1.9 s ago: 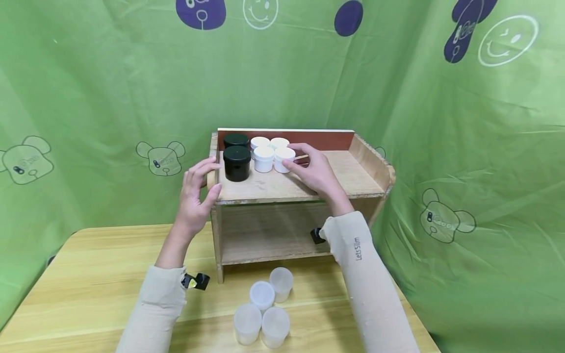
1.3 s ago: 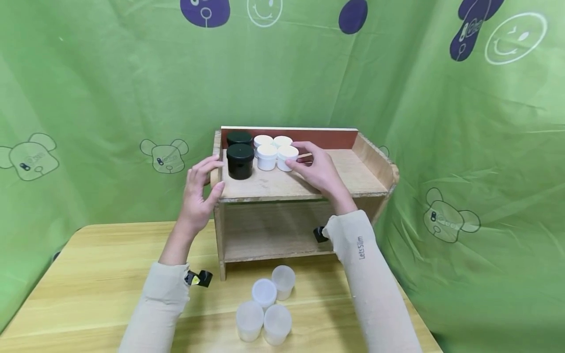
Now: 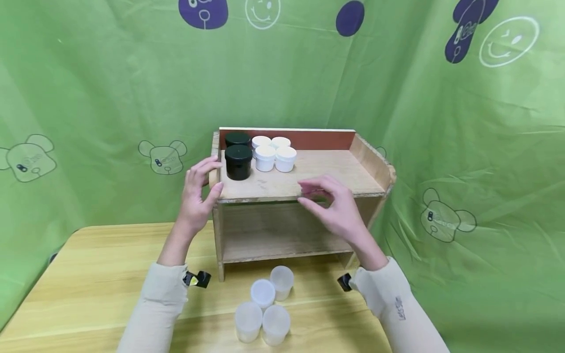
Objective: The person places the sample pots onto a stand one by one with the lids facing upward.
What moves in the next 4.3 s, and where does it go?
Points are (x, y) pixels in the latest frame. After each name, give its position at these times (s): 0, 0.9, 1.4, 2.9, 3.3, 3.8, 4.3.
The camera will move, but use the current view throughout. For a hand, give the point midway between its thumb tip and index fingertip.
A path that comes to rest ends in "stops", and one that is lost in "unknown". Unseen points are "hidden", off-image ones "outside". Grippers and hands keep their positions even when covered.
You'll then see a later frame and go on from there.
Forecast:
translucent plastic sample pot: (282, 280) (282, 280) (281, 282) (287, 277) (287, 270) (288, 262) (291, 251)
right hand: (314, 192) (302, 270) (297, 277) (300, 271) (301, 264) (302, 255) (307, 243)

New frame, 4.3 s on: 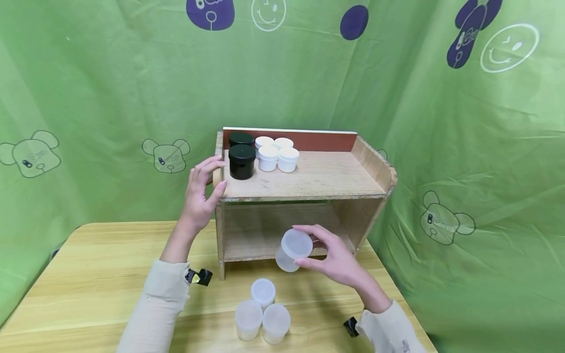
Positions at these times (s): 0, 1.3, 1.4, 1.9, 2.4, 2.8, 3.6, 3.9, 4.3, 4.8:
translucent plastic sample pot: (294, 250) (311, 209) (313, 204) (321, 173) (322, 150) (323, 137) (313, 135) (312, 139) (309, 143) (308, 146)
right hand: (309, 243) (329, 203) (332, 198) (339, 165) (338, 141) (338, 130) (329, 128) (328, 131) (325, 134) (324, 136)

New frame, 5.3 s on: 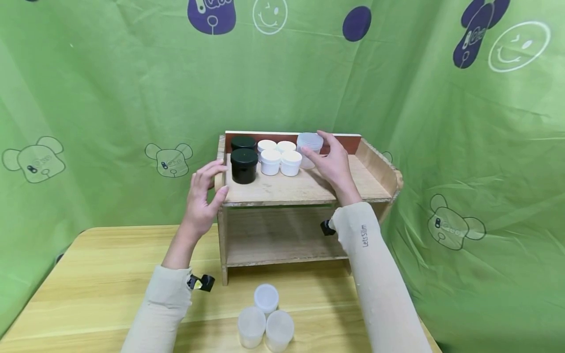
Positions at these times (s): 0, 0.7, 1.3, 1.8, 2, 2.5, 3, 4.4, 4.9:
right hand: (324, 140) (324, 140) (324, 140) (328, 137) (333, 135) (323, 180) (299, 255) (291, 327) (293, 321)

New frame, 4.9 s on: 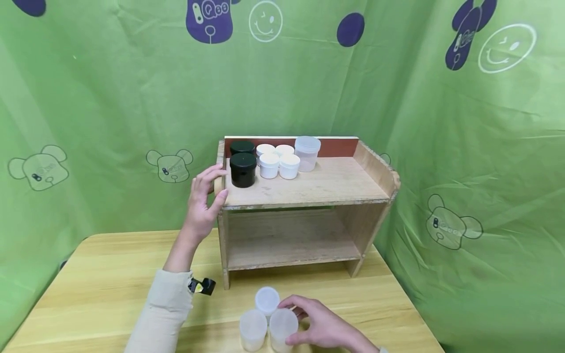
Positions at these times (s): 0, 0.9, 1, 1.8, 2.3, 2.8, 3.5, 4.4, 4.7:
translucent plastic sample pot: (282, 329) (288, 308) (289, 303) (291, 264) (296, 227) (309, 189) (317, 159) (314, 165) (314, 166)
right hand: (295, 322) (301, 299) (303, 295) (307, 254) (314, 217) (328, 177) (334, 146) (330, 152) (329, 152)

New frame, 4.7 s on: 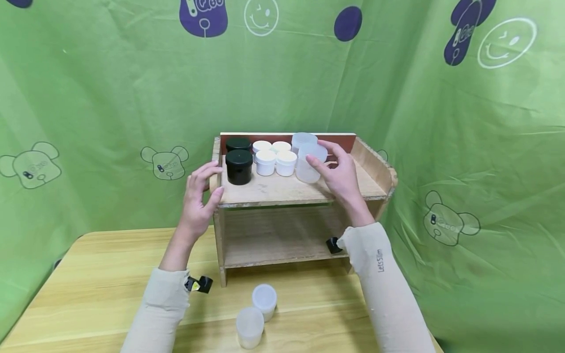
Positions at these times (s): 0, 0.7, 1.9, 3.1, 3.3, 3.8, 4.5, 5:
right hand: (327, 149) (326, 150) (326, 151) (286, 235) (276, 263) (275, 295) (274, 297) (278, 287)

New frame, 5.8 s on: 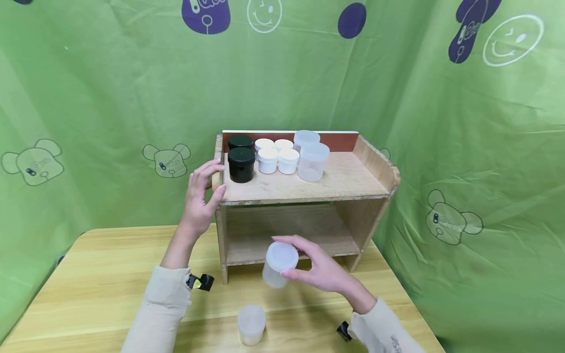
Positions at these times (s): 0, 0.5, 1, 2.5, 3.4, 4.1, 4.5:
translucent sample pot with whitish lid: (280, 264) (291, 241) (312, 211) (347, 140) (333, 149) stops
right hand: (292, 254) (302, 230) (327, 200) (365, 128) (347, 140) stops

